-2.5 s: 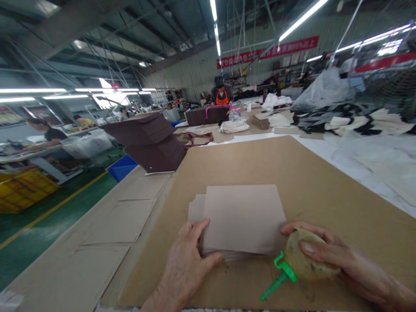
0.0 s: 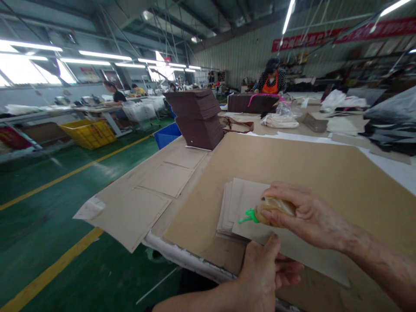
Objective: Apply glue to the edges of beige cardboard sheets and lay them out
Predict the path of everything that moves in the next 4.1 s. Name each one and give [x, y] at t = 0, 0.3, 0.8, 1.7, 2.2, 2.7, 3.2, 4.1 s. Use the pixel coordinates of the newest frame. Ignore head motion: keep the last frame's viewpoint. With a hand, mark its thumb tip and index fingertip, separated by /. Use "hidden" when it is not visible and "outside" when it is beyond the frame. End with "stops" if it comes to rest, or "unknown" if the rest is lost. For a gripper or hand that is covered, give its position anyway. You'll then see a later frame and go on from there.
glue bottle with green nozzle: [274, 211] [277, 213] [276, 188] [277, 176] [330, 183] [297, 178] [340, 188] [367, 200]
beige cardboard sheet: [287, 230] [289, 233] [284, 228] [282, 223] [278, 221] stops
left hand: [271, 236]/[276, 245] [269, 235]/[278, 244] [270, 236]/[285, 244] [271, 234]/[282, 243] [274, 233]/[282, 243] [275, 235]/[279, 241] stops
right hand: [265, 214]/[262, 209] [270, 211]/[267, 209] [268, 190]/[269, 187] [270, 175]/[272, 172] [320, 181]/[324, 180] [290, 179]/[296, 179] [328, 185]/[327, 180] [353, 200]/[349, 195]

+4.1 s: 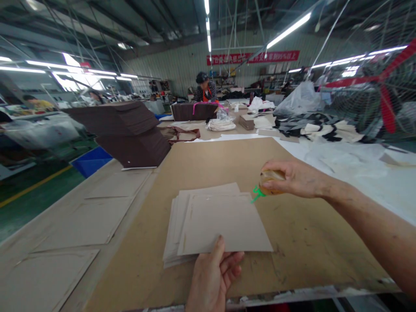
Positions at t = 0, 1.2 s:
glue bottle with green nozzle: [272, 182] [312, 232]
right hand: [264, 185]/[263, 181] [303, 234]/[292, 223]

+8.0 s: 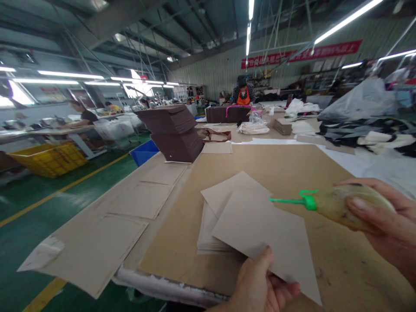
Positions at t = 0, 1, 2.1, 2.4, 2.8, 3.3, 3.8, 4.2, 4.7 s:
glue bottle with green nozzle: hidden [252, 213] [256, 189] [257, 180] [259, 178] [276, 180] [303, 184] [281, 183] [317, 188]
beige cardboard sheet: [266, 232] [273, 231] [272, 230] [269, 226] [269, 226] [265, 225] [262, 225] stops
left hand: [267, 249]/[282, 250] [267, 243]/[296, 251] [265, 241]/[292, 246] [264, 240]/[288, 246] [266, 238]/[288, 246] [267, 237]/[288, 247] [270, 239]/[286, 247] [269, 237]/[283, 245] [271, 240]/[284, 245]

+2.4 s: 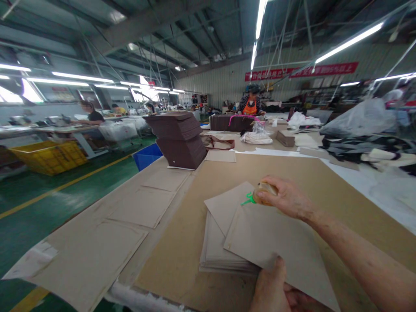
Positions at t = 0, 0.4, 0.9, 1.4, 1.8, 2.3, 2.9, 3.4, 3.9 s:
glue bottle with green nozzle: [265, 193] [267, 192] [285, 194] [314, 201] [291, 197] [329, 205] [386, 260] [377, 246] outside
beige cardboard sheet: [276, 243] [276, 243] [272, 242] [269, 241] stops
left hand: [271, 259]/[297, 268] [273, 257]/[298, 267] [275, 256]/[298, 269] [278, 258]/[296, 269] [277, 256]/[292, 266] [280, 259]/[293, 266] [282, 260]/[293, 267] stops
right hand: [259, 193]/[262, 191] [262, 192]/[263, 190] [275, 193]/[276, 188] [302, 198]/[302, 193] [286, 197]/[287, 193] [320, 204]/[317, 195] [358, 250]/[355, 245] [355, 240]/[352, 233] [400, 301]/[377, 278]

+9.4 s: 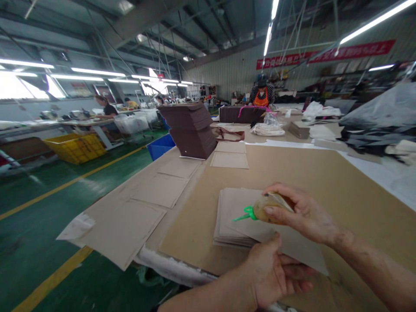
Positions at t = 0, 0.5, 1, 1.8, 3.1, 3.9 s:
glue bottle with green nozzle: [272, 209] [260, 204] [262, 207] [265, 194] [266, 178] [275, 181]
beige cardboard sheet: [283, 232] [279, 230] [281, 232] [279, 231] [271, 221] [269, 221]
left hand: [273, 236]/[305, 253] [272, 238]/[306, 250] [272, 239]/[301, 246] [271, 240]/[301, 246] [272, 235]/[297, 245] [275, 235]/[292, 244]
right hand: [266, 208]/[263, 200] [253, 207]/[252, 203] [254, 206]/[253, 203] [259, 193]/[259, 189] [260, 178]/[262, 174] [269, 180]/[271, 177]

